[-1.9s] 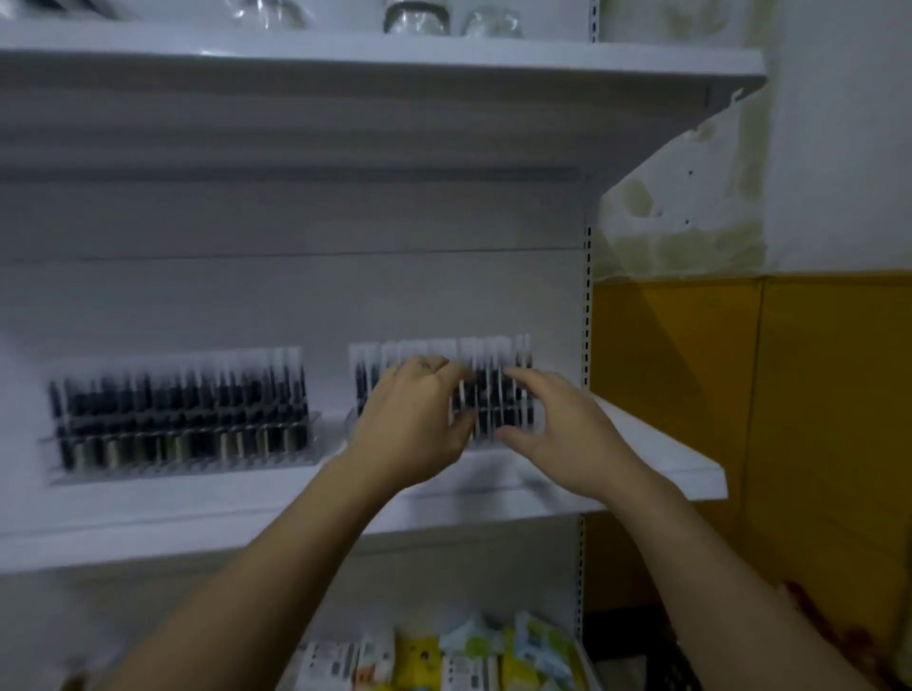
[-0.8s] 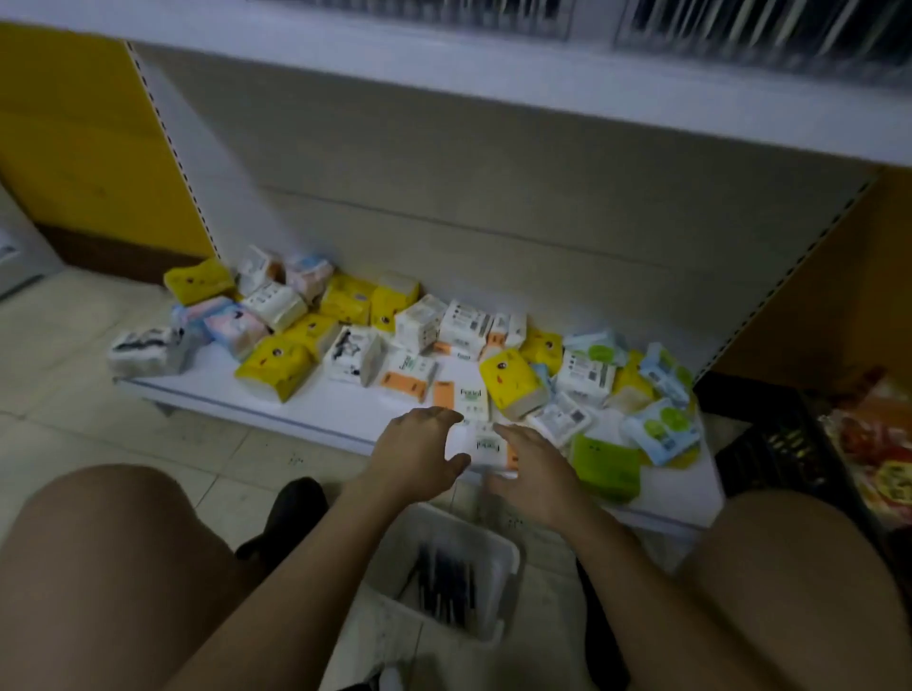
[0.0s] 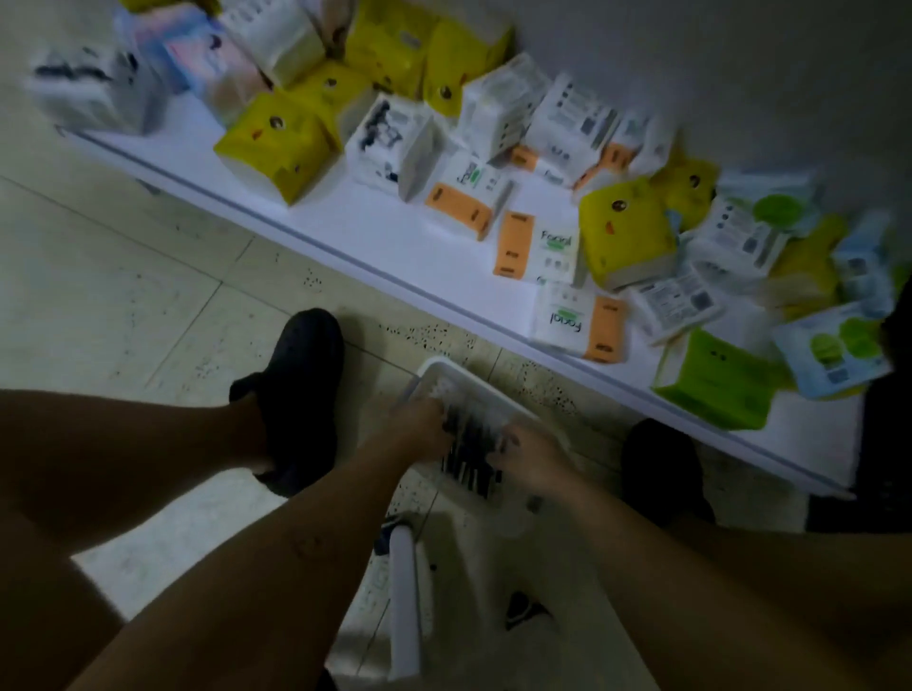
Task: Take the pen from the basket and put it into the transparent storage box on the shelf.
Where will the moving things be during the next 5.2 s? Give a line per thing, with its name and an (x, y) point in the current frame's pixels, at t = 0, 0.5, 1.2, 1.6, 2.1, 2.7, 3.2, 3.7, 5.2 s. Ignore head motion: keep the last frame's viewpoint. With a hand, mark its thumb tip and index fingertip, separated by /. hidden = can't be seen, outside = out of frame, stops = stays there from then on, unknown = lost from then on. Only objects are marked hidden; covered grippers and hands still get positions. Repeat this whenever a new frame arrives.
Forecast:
black pen with clear cap: hidden hidden hidden hidden (456, 461) (511, 465) (760, 455) hidden hidden
black pen with clear cap: hidden hidden hidden hidden (508, 479) (572, 468) (818, 484) hidden hidden
left hand: (450, 431)/(444, 418) (457, 449)/(448, 435) (449, 451)/(438, 455) (449, 445)/(446, 455) (462, 484)/(454, 395) (556, 396)/(567, 384) (883, 391)/outside unknown
right hand: (489, 457)/(490, 433) (488, 453)/(490, 454) (468, 463)/(494, 453) (479, 464)/(481, 452) (499, 455)/(508, 413) (579, 438)/(586, 416) (879, 409)/outside unknown

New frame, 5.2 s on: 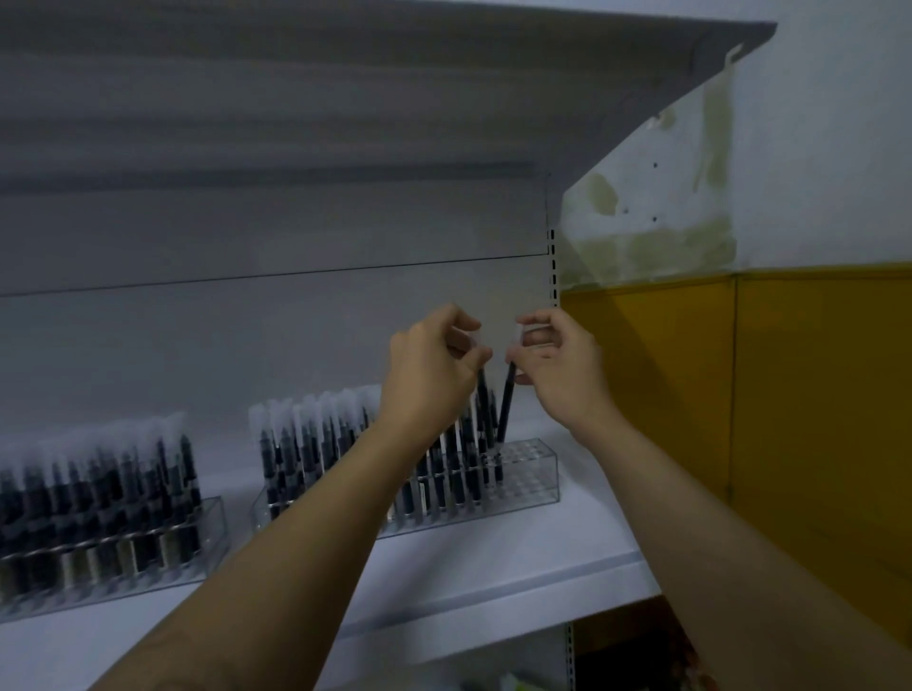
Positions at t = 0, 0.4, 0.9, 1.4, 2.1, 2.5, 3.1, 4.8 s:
black pen with clear cap: (483, 396) (480, 420) (482, 436) hidden hidden hidden hidden hidden
black pen with clear cap: (509, 386) (505, 410) (496, 431) (496, 439) hidden hidden hidden hidden
left hand: (487, 341)/(476, 331) (488, 364)/(477, 352) (485, 391)/(478, 364) (459, 432)/(457, 375) outside outside outside outside
right hand: (510, 346)/(517, 322) (501, 370)/(502, 347) (502, 428)/(490, 355) (489, 451)/(498, 365) outside/(296, 674) outside outside outside

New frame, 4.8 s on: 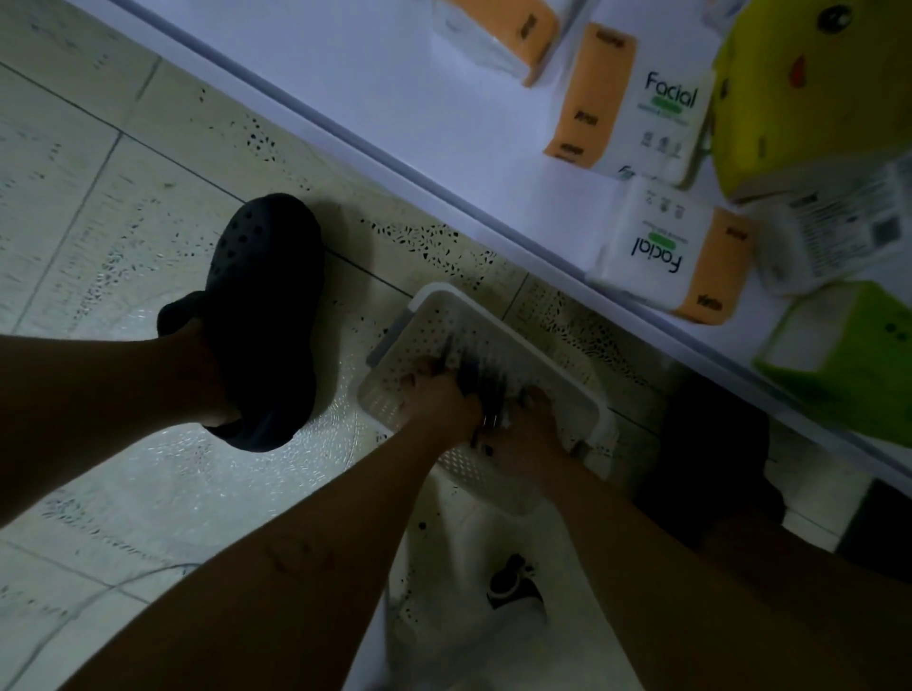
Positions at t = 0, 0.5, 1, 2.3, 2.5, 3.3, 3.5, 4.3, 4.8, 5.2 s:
black pen with clear cap: hidden (503, 442) (527, 457) hidden hidden hidden hidden hidden hidden hidden
left hand: (471, 394)/(457, 377) (456, 394)/(462, 381) (488, 431)/(478, 355) unknown
right hand: (478, 425)/(510, 385) (487, 415)/(493, 409) (525, 419)/(532, 372) unknown

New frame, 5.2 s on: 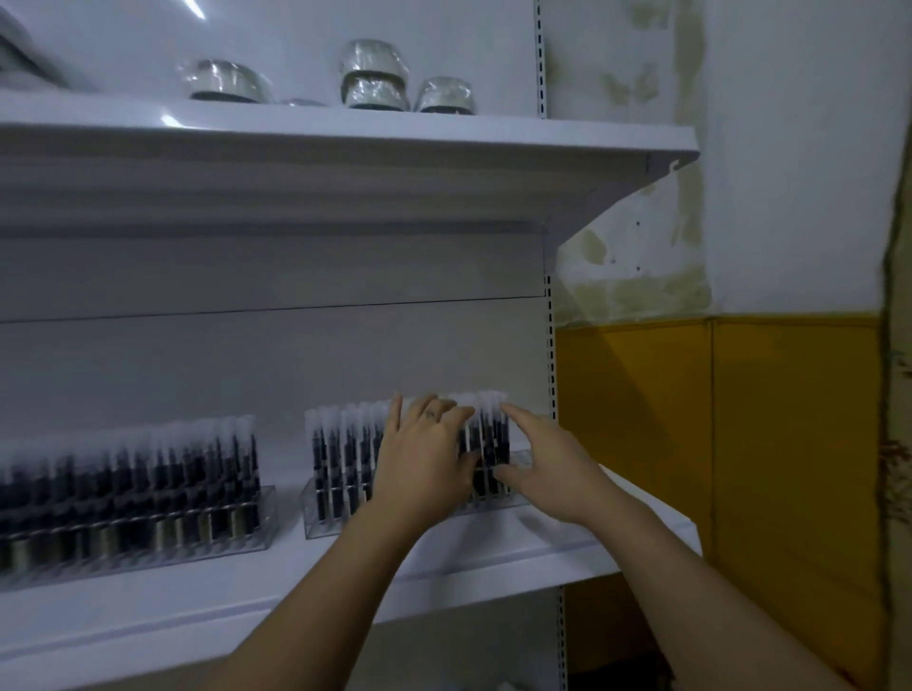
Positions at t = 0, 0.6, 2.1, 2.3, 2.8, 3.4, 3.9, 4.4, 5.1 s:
left hand: (476, 443)/(474, 395) (338, 675)/(334, 603) outside outside outside outside outside outside outside
right hand: (493, 461)/(499, 393) outside/(362, 616) outside outside outside outside outside outside outside

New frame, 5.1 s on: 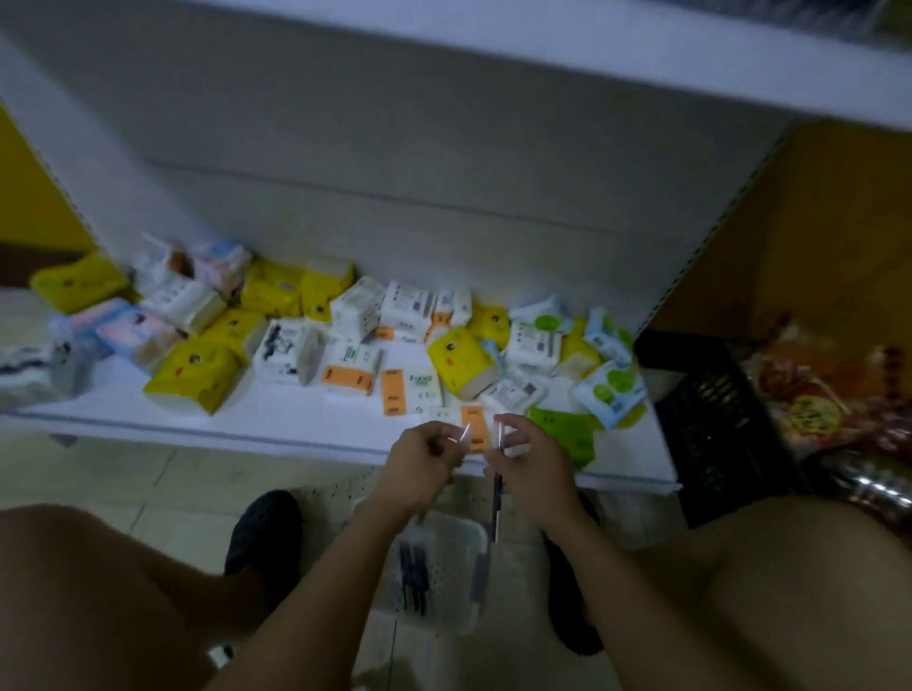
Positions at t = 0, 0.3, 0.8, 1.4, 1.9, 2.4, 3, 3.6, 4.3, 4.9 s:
black pen with clear cap: (443, 473) (517, 396) (763, 206) outside outside outside outside outside outside hidden
black pen with clear cap: (499, 482) (553, 408) (836, 211) outside outside outside outside outside outside outside
left hand: (462, 443)/(464, 446) (533, 353)/(534, 337) (854, 112)/(906, 50) outside outside outside outside outside outside outside
right hand: (488, 451)/(492, 420) (544, 372)/(557, 330) (870, 122)/outside outside outside outside outside outside outside outside

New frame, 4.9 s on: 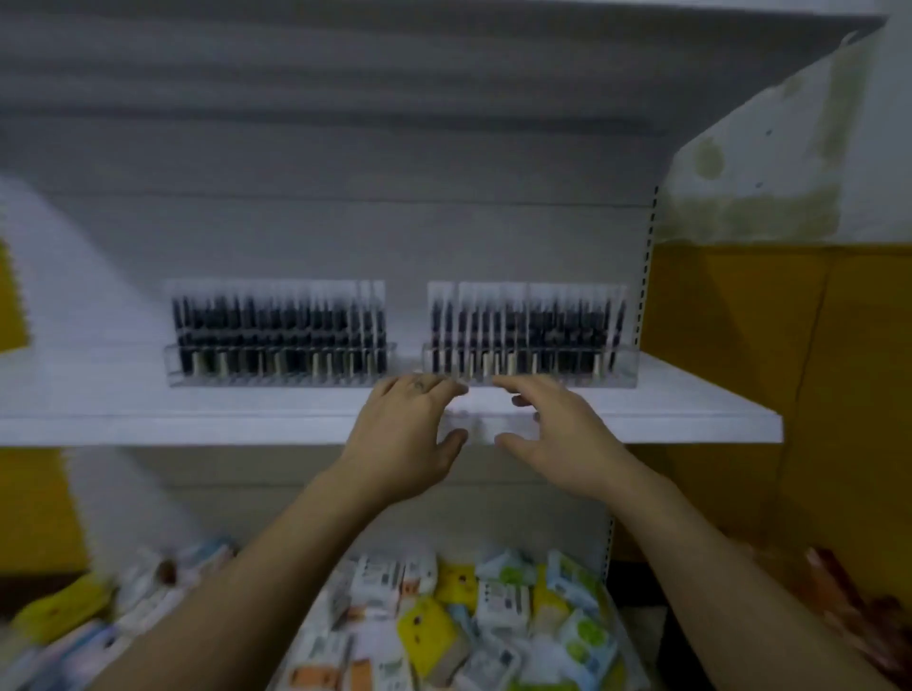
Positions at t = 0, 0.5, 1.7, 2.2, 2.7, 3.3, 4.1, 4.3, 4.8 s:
black pen with clear cap: hidden hidden hidden hidden hidden outside outside outside (483, 579)
black pen with clear cap: hidden hidden hidden hidden hidden outside outside outside (534, 579)
left hand: (470, 423)/(468, 377) (380, 659)/(374, 604) outside outside outside outside outside (416, 678)/(412, 638) (485, 531)/(500, 497)
right hand: (492, 430)/(489, 369) (406, 681)/(409, 611) outside outside outside outside outside (425, 678)/(443, 671) (524, 523)/(531, 487)

